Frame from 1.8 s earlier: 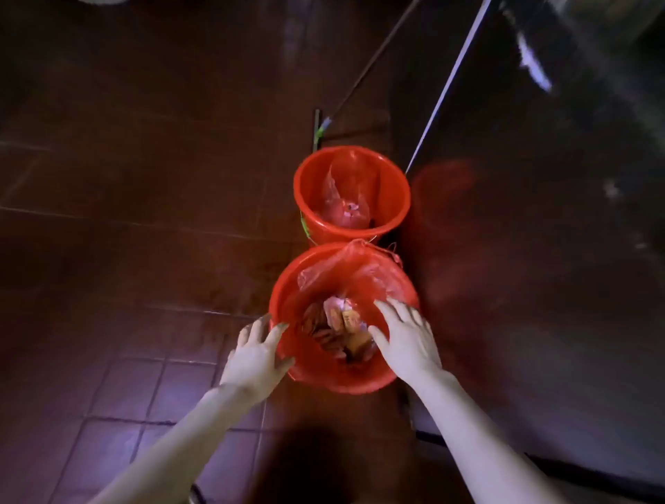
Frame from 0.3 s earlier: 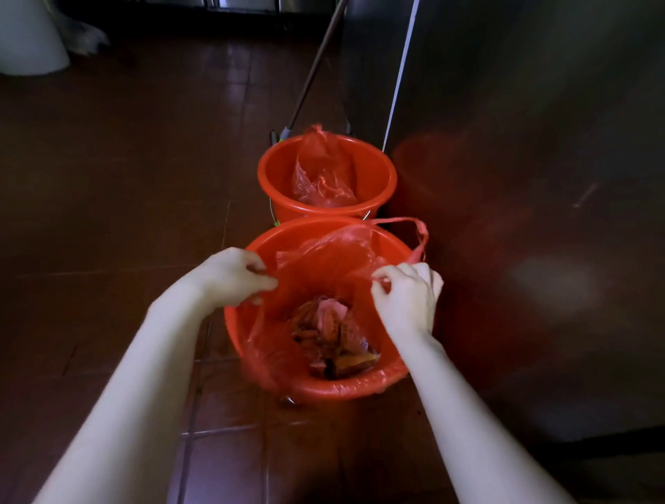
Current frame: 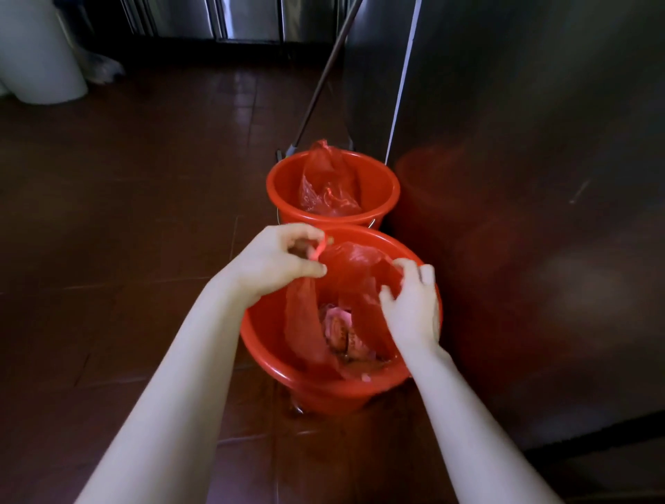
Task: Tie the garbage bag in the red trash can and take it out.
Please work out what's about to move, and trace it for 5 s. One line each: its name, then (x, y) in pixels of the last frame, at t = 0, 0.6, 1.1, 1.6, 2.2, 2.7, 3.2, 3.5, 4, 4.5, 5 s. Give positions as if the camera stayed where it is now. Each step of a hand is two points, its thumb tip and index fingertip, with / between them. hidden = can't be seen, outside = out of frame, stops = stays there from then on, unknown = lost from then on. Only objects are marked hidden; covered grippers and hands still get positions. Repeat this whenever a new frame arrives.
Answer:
red garbage bag with brown scraps: (338, 314) (343, 312) (336, 319) (345, 321) (341, 324) (340, 325) (342, 335) (343, 336) (338, 335) (339, 328) (337, 337)
left hand: (324, 273)/(333, 245) (325, 263)/(332, 236) (319, 243)/(324, 203) (314, 224)/(330, 215) (327, 255)/(325, 257) (337, 257)/(344, 260) (369, 300)/(365, 286) (355, 299)/(337, 284) (337, 281)/(335, 283) (321, 275)/(323, 268) (314, 252)/(311, 245)
right hand: (384, 286)/(394, 260) (397, 332)/(385, 318) (361, 345)/(372, 333) (394, 224)/(382, 222) (341, 246)/(334, 261) (343, 257)/(341, 274) (364, 249)/(347, 262) (368, 280)/(369, 272) (346, 285)/(337, 295) (357, 272)/(365, 280) (352, 261)/(354, 275)

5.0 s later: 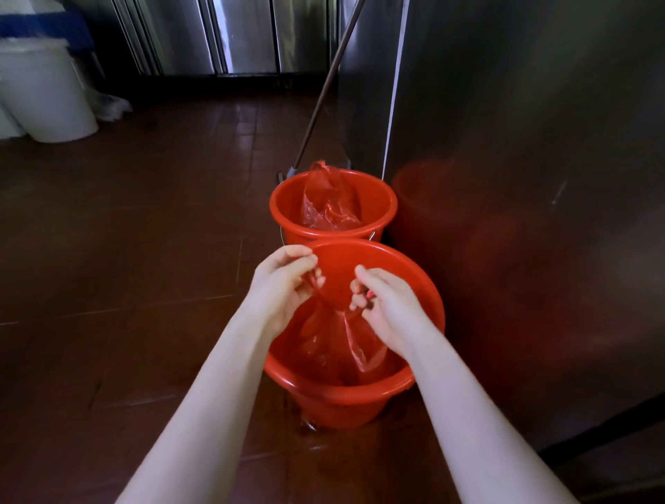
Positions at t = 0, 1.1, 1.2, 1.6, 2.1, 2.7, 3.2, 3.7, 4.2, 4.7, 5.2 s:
red plastic bucket: (349, 330) (349, 330) (349, 330) (339, 327) (254, 329) (204, 277) (195, 264) (184, 258) (187, 263) stops
red bucket with wire handle: (334, 207) (334, 207) (334, 207) (334, 207) (334, 207) (328, 220) (331, 222) (352, 276) (335, 324) (311, 354) (314, 360)
red garbage bag with brown scraps: (343, 343) (346, 355) (346, 355) (211, 266) stops
red garbage bag with pale waste: (330, 201) (330, 201) (330, 201) (330, 201) (330, 201) (330, 201) (330, 201) (330, 201) (330, 201) (330, 201) (316, 377)
left hand: (317, 263)/(315, 256) (271, 331)/(271, 327) (276, 344)/(276, 332) (330, 399)/(327, 382) (280, 396)/(275, 379) (256, 293)/(249, 292) (247, 271)/(241, 273) (261, 283)/(248, 258) (340, 417)/(335, 404) (315, 479)/(323, 449) (288, 299)/(277, 299)
right hand: (353, 269)/(356, 282) (381, 331)/(390, 329) (382, 343)/(386, 333) (407, 390)/(414, 337) (341, 355)/(339, 315) (331, 256)/(334, 233) (325, 244)/(323, 233) (371, 334)/(360, 321) (388, 349)/(401, 334) (370, 369)/(359, 313) (341, 299)/(334, 313)

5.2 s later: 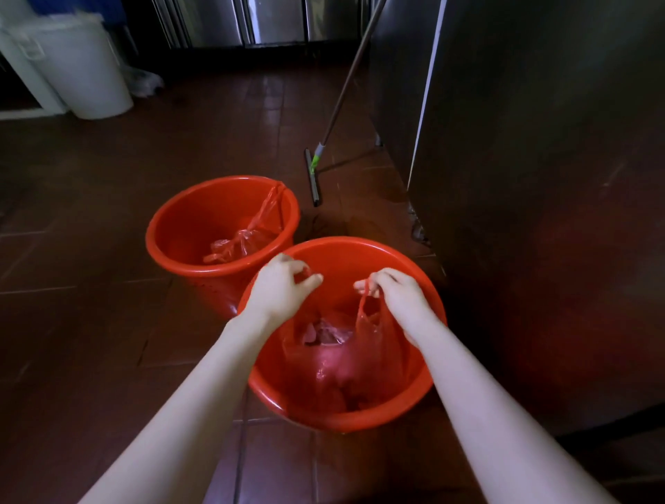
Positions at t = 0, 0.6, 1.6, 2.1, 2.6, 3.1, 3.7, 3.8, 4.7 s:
red garbage bag with pale waste: (341, 351) (343, 360) (344, 365) (344, 365) (341, 365) (341, 364) (342, 360) (342, 360) (338, 365)
left hand: (318, 277)/(308, 276) (336, 297)/(346, 302) (356, 317)/(339, 313) (352, 310)/(350, 319) (349, 328)/(339, 325) (342, 317)/(347, 329) (332, 303)/(341, 317) (336, 311)/(337, 321) (343, 332)/(330, 318)
right hand: (369, 279)/(362, 292) (355, 294)/(346, 301) (342, 299)/(343, 316) (355, 289)/(355, 314) (347, 293)/(347, 312) (351, 291)/(350, 311) (341, 293)/(335, 294) (339, 295)/(332, 298) (342, 302)/(356, 324)

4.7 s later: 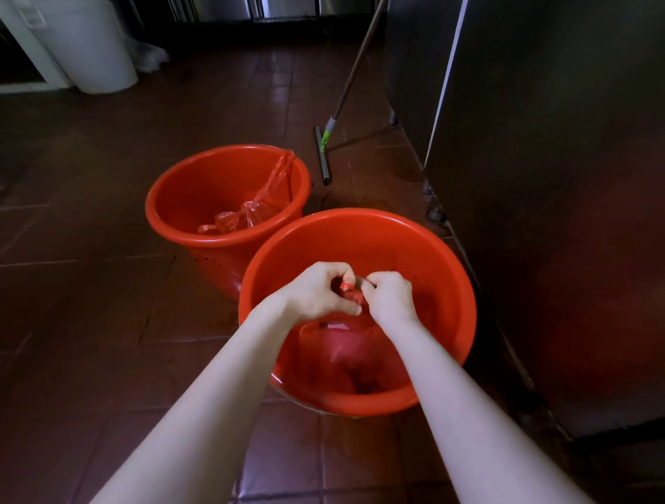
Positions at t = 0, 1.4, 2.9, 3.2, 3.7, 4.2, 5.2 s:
red plastic bucket: (228, 209) (228, 209) (228, 209) (228, 209) (228, 209) (230, 217) (205, 259)
red bucket with wire handle: (356, 311) (356, 311) (356, 311) (365, 306) (403, 274) (402, 272) (388, 235)
red garbage bag with brown scraps: (249, 213) (249, 213) (249, 213) (249, 213) (249, 213) (249, 213) (228, 273)
red garbage bag with pale waste: (351, 345) (350, 329) (355, 340) (384, 300) stops
left hand: (359, 308)/(345, 291) (335, 265)/(340, 275) (287, 329)/(297, 306) (280, 376)/(283, 322) (322, 290)/(308, 244) (244, 249)/(248, 233) (209, 264)/(224, 258)
right hand: (357, 277)/(373, 300) (361, 256)/(348, 257) (378, 327)/(377, 319) (410, 338)/(412, 343) (386, 346)/(387, 341) (400, 317)/(416, 339) (396, 286)/(387, 284)

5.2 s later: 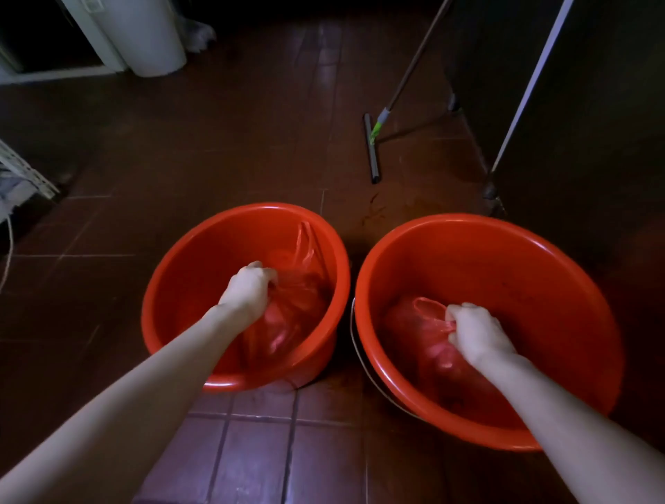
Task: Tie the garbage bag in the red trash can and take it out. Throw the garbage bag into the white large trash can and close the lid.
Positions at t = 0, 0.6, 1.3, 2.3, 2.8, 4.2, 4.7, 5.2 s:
red garbage bag with brown scraps: (281, 312) hidden hidden outside outside outside outside (196, 25)
red garbage bag with pale waste: (442, 348) (580, 127) hidden outside outside outside (231, 41) (225, 35)
left hand: (260, 293)/(275, 285) outside unknown
right hand: (459, 332)/(449, 327) outside unknown

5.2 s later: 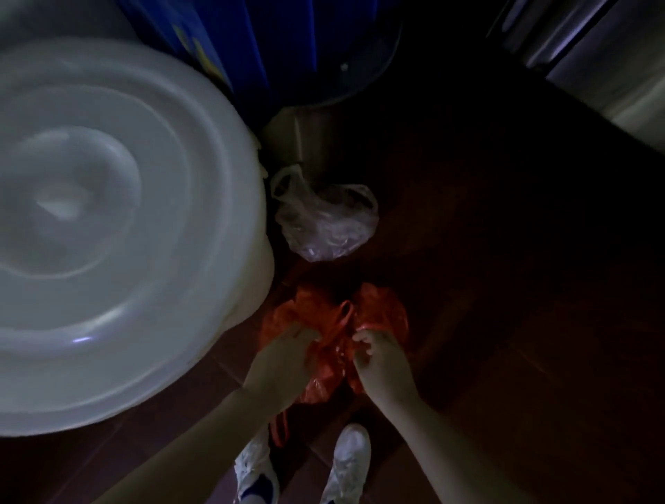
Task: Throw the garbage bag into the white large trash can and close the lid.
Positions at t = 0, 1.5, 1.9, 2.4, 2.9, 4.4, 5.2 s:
red garbage bag with brown scraps: (310, 338) (296, 402) stops
red garbage bag with pale waste: (378, 322) (371, 360) stops
white round trash can lid: (78, 223) (63, 248) outside outside outside (114, 424) (114, 424)
left hand: (315, 353)/(324, 335) outside outside outside outside outside (309, 404)/(310, 369)
right hand: (355, 347)/(352, 334) (9, 227)/(8, 221) outside outside outside outside/(120, 489) (391, 389)/(398, 358)

